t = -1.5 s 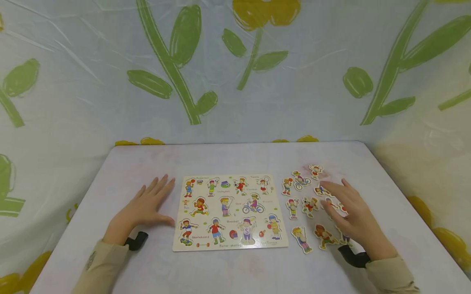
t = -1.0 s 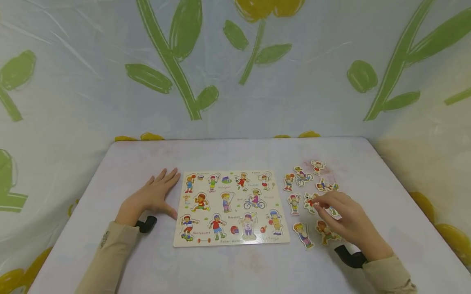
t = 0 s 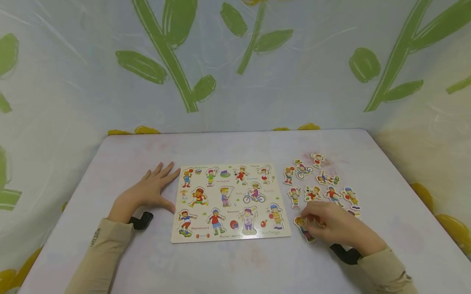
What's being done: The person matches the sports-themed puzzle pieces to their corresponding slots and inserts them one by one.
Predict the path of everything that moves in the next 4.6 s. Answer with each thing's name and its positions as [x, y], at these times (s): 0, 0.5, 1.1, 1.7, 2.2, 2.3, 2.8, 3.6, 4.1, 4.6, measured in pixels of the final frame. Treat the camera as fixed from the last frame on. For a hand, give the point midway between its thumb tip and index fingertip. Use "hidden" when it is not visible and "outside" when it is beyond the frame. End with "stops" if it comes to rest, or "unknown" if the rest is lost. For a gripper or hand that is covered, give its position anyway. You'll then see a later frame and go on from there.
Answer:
golfer puzzle piece: [305, 229] [302, 228] [301, 227] [297, 209] [290, 196] [288, 194] [271, 181] [247, 175] [231, 181] [224, 192]
right hand: [311, 224] [310, 230] [309, 229] [306, 212] [300, 197] [298, 195] [281, 183] [256, 175] [241, 182] [234, 191]

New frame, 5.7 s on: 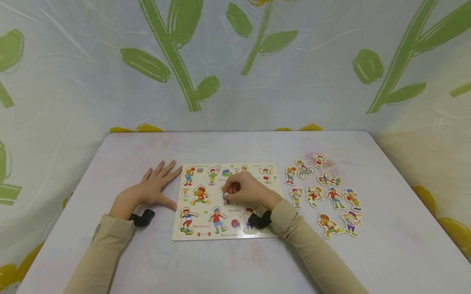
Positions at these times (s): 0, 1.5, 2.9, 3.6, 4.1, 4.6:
right hand: [233, 196] [261, 175] [299, 175] stops

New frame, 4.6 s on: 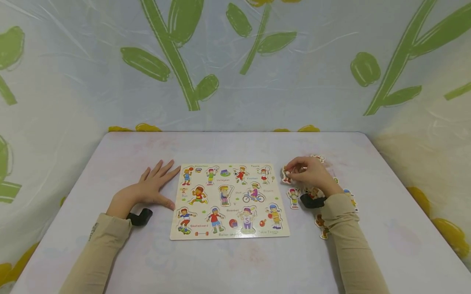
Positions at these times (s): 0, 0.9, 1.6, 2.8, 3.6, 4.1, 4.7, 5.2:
basketball player puzzle piece: [286, 175] [264, 169] [243, 168] [197, 168] [187, 177] stops
right hand: [295, 173] [273, 166] [251, 165] [203, 167] [193, 175] [193, 176] [193, 176] [195, 179]

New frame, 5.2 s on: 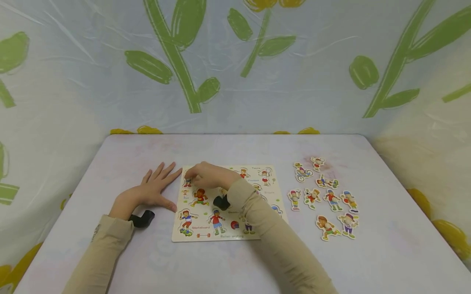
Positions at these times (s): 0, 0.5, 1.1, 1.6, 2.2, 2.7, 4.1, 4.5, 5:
volleyball player puzzle piece: [294, 199] [294, 199] [294, 199] [294, 199] [294, 199] [294, 199] [292, 196] [285, 189] [273, 178]
right hand: [196, 181] [196, 182] [219, 182] [248, 180] [282, 180] [300, 189] [300, 196] [294, 190] [281, 180]

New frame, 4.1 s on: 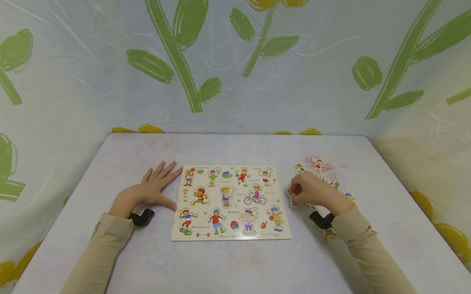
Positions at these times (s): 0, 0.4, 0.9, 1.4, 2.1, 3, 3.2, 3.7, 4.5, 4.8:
volleyball player puzzle piece: [292, 197] [286, 190] [274, 179] [257, 172] [234, 170] [211, 176] stops
right hand: [301, 197] [295, 191] [282, 181] [266, 174] [242, 171] [219, 178] [218, 179] [220, 178] [223, 181] [226, 182]

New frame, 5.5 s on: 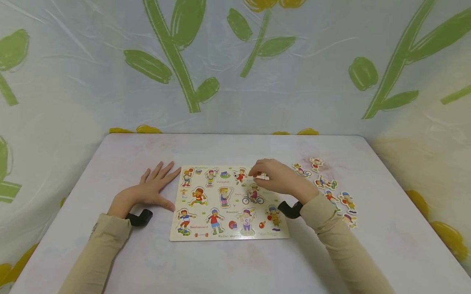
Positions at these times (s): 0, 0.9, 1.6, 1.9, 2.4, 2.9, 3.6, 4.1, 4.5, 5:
soccer player puzzle piece: [310, 197] [310, 197] [310, 197] [310, 198] [309, 197] [308, 194] [295, 179] [284, 171] [272, 166] [258, 162]
right hand: [259, 179] [314, 183] [319, 197] [318, 197] [319, 196] [317, 192] [305, 178] [294, 169] [282, 162] [267, 160]

